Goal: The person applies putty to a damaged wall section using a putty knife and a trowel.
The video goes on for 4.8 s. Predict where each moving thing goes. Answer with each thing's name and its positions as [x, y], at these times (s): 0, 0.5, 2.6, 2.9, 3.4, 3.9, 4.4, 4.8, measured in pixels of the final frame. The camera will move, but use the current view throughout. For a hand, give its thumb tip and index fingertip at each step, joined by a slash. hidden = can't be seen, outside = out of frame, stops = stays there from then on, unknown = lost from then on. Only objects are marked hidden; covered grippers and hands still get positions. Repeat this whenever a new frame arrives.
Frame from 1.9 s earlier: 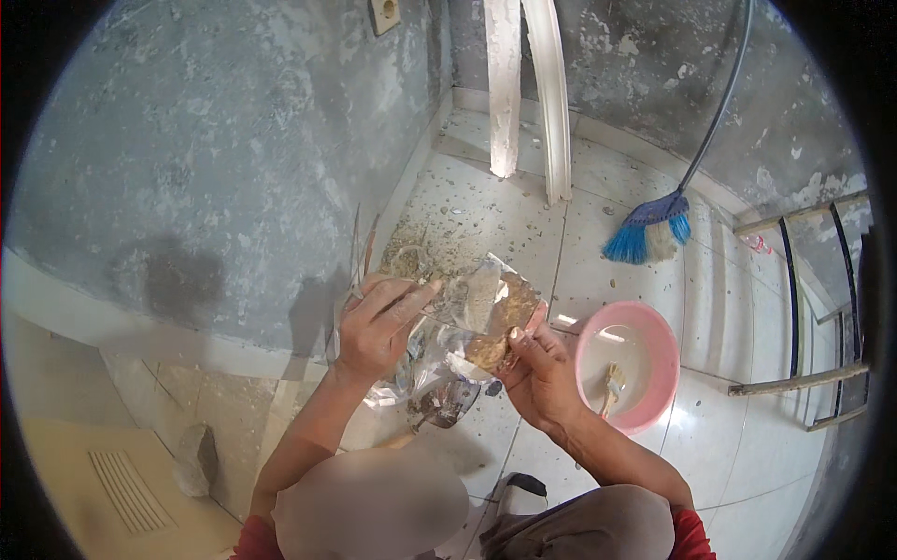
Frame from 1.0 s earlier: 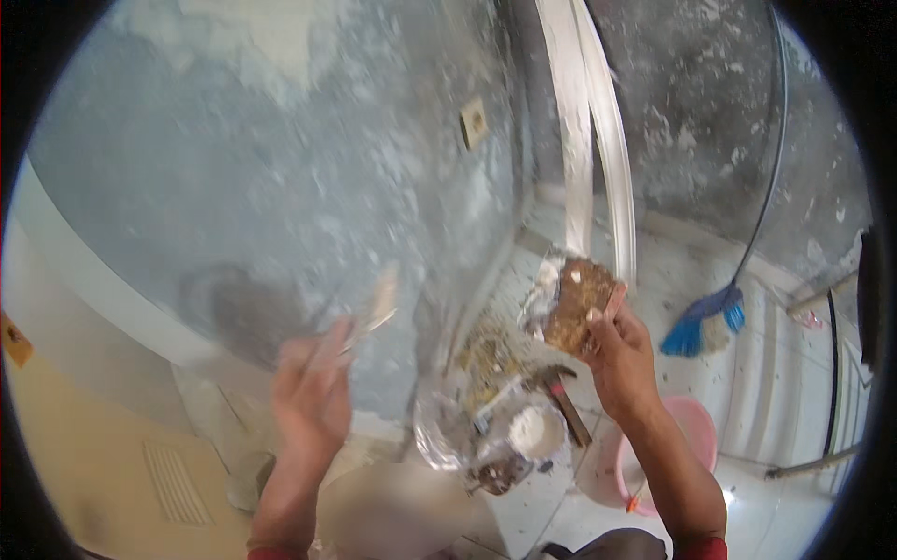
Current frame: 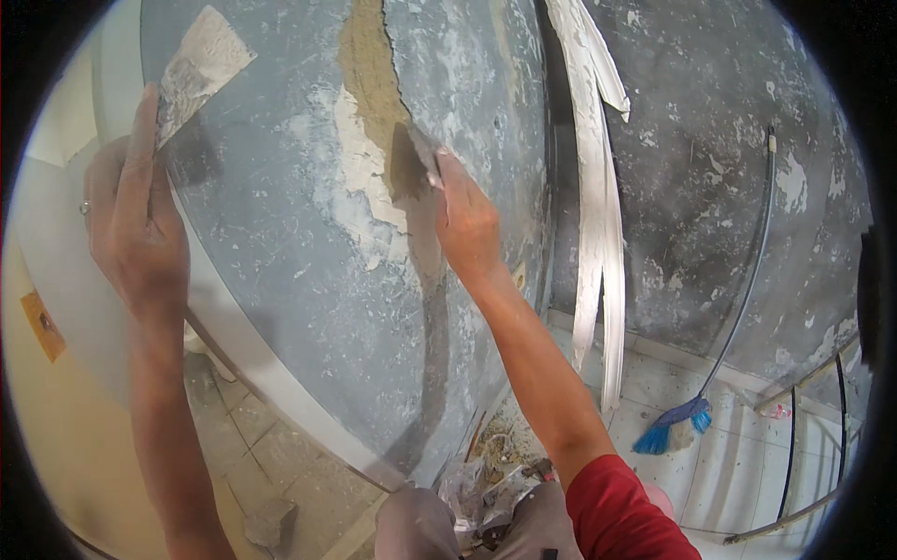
narrow putty knife with handle: [177, 101] [169, 89] [173, 105] [186, 102] [190, 111] [191, 129] [185, 130] [182, 115]
wide rusty scraper with pink grip: [423, 151] [453, 191] [445, 309] [473, 273] [451, 254] [475, 266] [454, 265] [433, 287]
left hand: [150, 152]/[161, 85] [143, 156]/[154, 96] [154, 158]/[166, 109] [167, 153]/[179, 100] [172, 150]/[183, 97] [171, 155]/[180, 103] [166, 145]/[163, 90] [162, 154]/[176, 100]
right hand: [445, 189]/[446, 155] [471, 219]/[456, 193] [456, 336]/[458, 312] [473, 281]/[478, 274] [455, 270]/[453, 277] [483, 267]/[477, 264] [462, 279]/[463, 265] [446, 311]/[444, 287]

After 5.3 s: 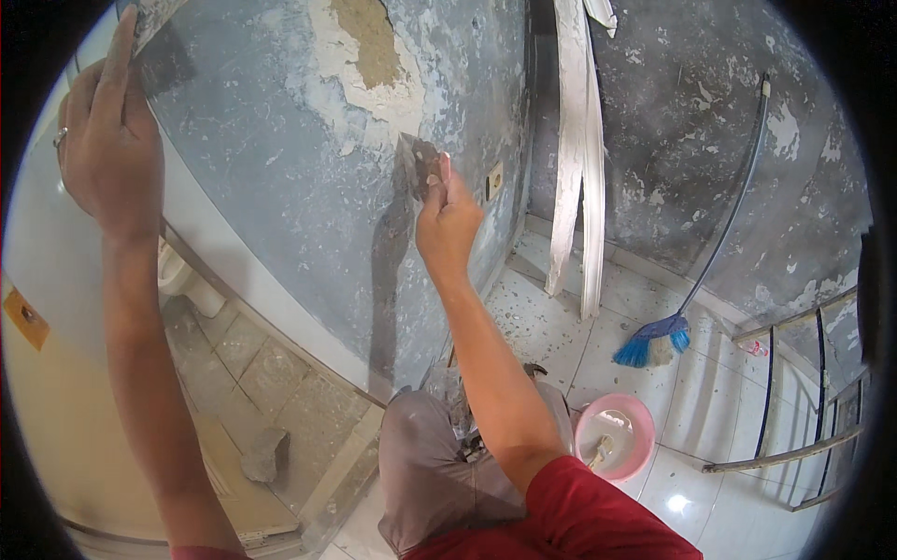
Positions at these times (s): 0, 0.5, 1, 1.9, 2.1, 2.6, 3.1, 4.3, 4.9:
narrow putty knife with handle: [144, 24] [144, 24] [152, 22] [145, 24] [151, 24] [152, 25] [165, 13] [312, 253] [434, 337]
wide rusty scraper with pink grip: [423, 165] [420, 165] [416, 188] [411, 182] [405, 165] [394, 152] [384, 119] [450, 251] [490, 292]
left hand: [128, 74]/[144, 24] [124, 76]/[141, 25] [132, 71]/[147, 20] [131, 70]/[143, 14] [132, 72]/[142, 16] [132, 74]/[142, 17] [138, 72]/[145, 11] [287, 301]/[272, 243] [423, 377]/[418, 343]
right hand: [437, 182]/[442, 157] [434, 187]/[437, 162] [428, 210]/[432, 188] [421, 203]/[424, 178] [415, 183]/[417, 158] [407, 172]/[412, 145] [400, 134]/[401, 107] [471, 258]/[457, 237] [505, 318]/[499, 296]

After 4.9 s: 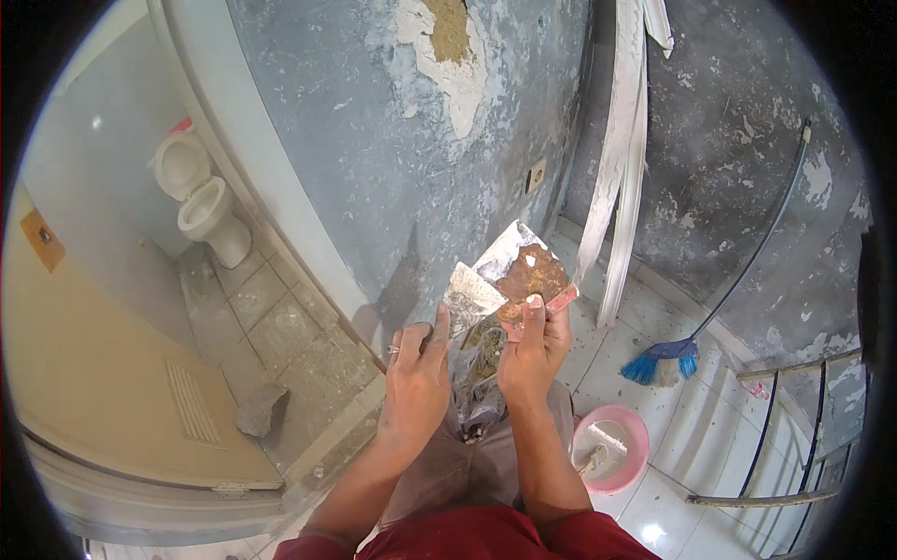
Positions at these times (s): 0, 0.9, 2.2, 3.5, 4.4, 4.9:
narrow putty knife with handle: [461, 309] [451, 264] [175, 101] outside stops
wide rusty scraper with pink grip: [524, 273] [514, 323] [521, 187] [465, 115] [412, 129] [489, 165]
left hand: [443, 348]/[445, 311] [427, 291]/[430, 258] [155, 151]/[156, 90] [187, 47]/outside [193, 44]/outside [196, 44]/outside
right hand: [534, 300]/[531, 279] [543, 339]/[537, 323] [536, 193]/[531, 173] [461, 160]/[476, 125] [423, 174]/[428, 133] [493, 177]/[501, 161]

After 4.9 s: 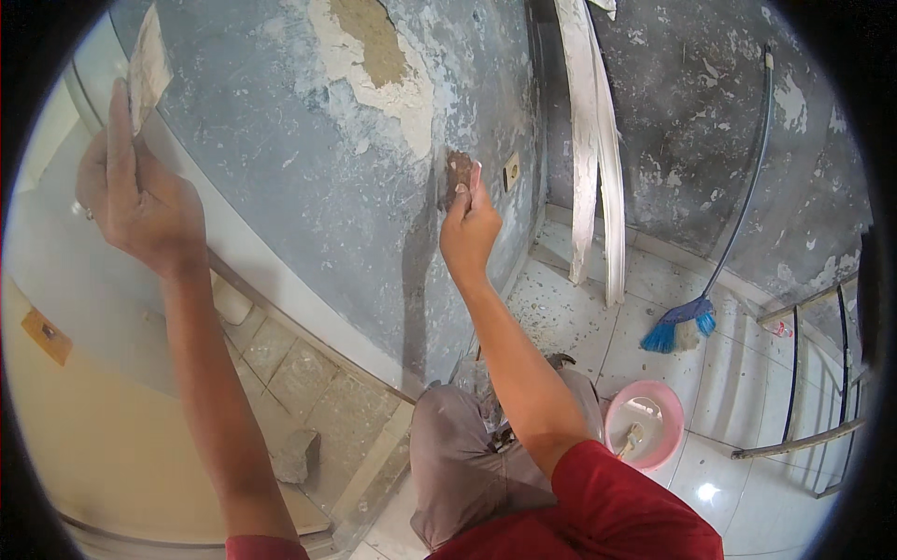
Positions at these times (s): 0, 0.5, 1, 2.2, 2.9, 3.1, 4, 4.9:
narrow putty knife with handle: [143, 84] [146, 80] [144, 80] [173, 93] [271, 109] [380, 233] [427, 228] [431, 271]
wide rusty scraper with pink grip: [457, 178] [461, 162] [452, 159] [404, 105] [424, 113] [468, 138] [491, 209] [470, 318]
left hand: [133, 142]/[131, 87] [130, 145]/[133, 86] [130, 145]/[134, 85] [143, 155]/[136, 90] [207, 168]/[232, 91] [354, 300]/[360, 239] [407, 303]/[409, 238] [390, 299]/[403, 275]
right hand: [464, 189]/[468, 170] [472, 172]/[476, 150] [464, 175]/[469, 156] [422, 114]/[418, 98] [450, 114]/[435, 98] [503, 149]/[489, 122] [506, 239]/[496, 209] [504, 322]/[487, 292]

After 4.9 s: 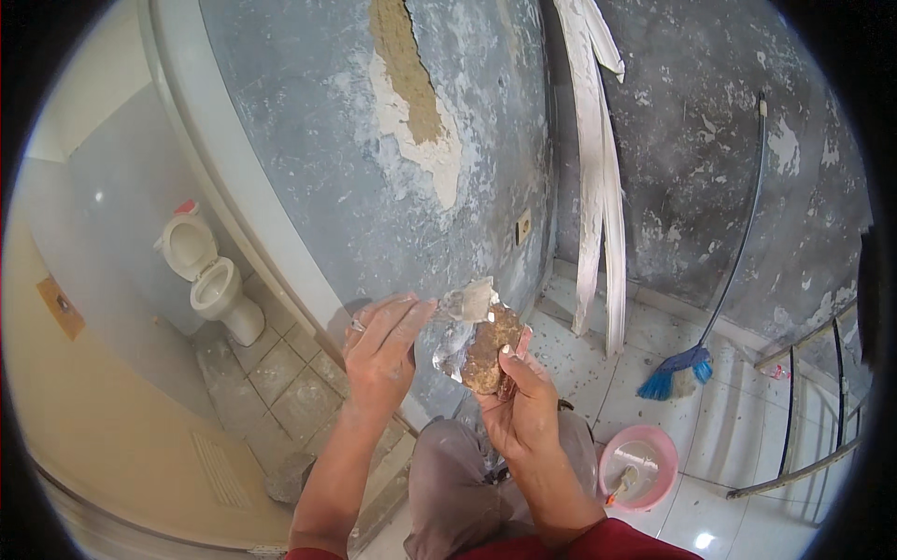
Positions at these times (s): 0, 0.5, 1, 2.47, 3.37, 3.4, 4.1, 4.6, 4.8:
narrow putty knife with handle: [451, 304] [431, 324] [213, 220] [210, 154] [215, 149] [216, 149] [210, 147] stops
wide rusty scraper with pink grip: [481, 347] [494, 352] [476, 208] [360, 203] [362, 66] [361, 68] [374, 164] [430, 214] [411, 253]
left hand: [414, 325]/[429, 304] [392, 351]/[411, 323] [205, 262]/[191, 220] [216, 203]/[202, 158] [218, 201]/[204, 155] [218, 199]/[204, 153] [212, 197]/[202, 150] stops
right hand: [509, 352]/[497, 326] [523, 359]/[507, 337] [493, 215]/[488, 194] [384, 228]/[382, 190] [410, 75]/[389, 53] [406, 79]/[381, 58] [425, 166]/[386, 153] [458, 239]/[440, 211] [447, 259]/[428, 239]

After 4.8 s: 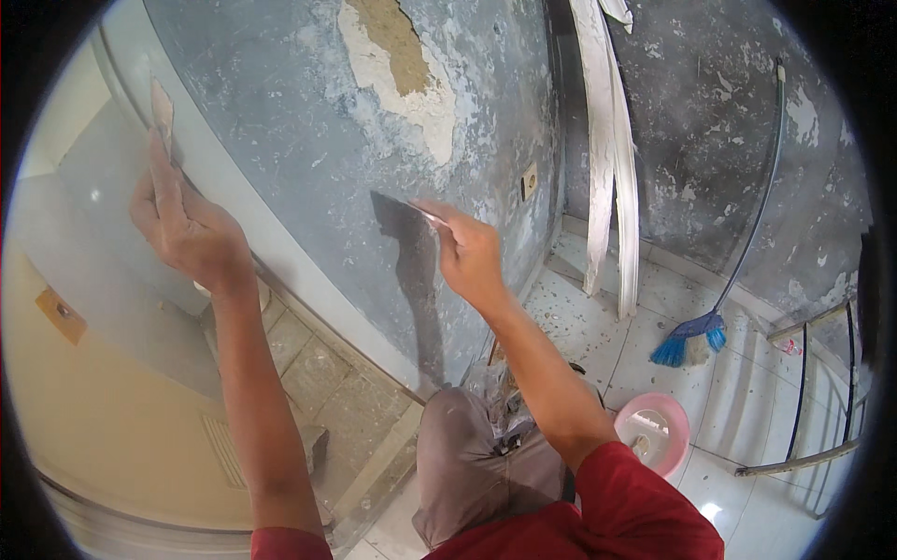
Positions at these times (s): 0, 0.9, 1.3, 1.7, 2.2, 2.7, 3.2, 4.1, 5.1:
narrow putty knife with handle: [164, 126] [189, 122] [392, 317] [428, 320] [440, 300] [446, 275] [455, 324] [202, 249] [112, 161]
wide rusty scraper with pink grip: [404, 214] [406, 191] [489, 236] [499, 256] [501, 288] [517, 317] [508, 359] [518, 235] [445, 120]
left hand: [174, 179]/[159, 136] [179, 187]/[176, 132] [389, 367]/[397, 331] [426, 371]/[432, 332] [438, 356]/[447, 312] [436, 333]/[449, 292] [416, 342]/[437, 314] [188, 270]/[182, 244] [150, 163]/[133, 156]
right hand: [445, 218]/[422, 197] [426, 194]/[416, 189] [510, 255]/[505, 225] [518, 279]/[517, 252] [513, 310]/[511, 283] [531, 337]/[530, 316] [533, 364]/[515, 341] [535, 245]/[522, 224] [455, 148]/[450, 117]

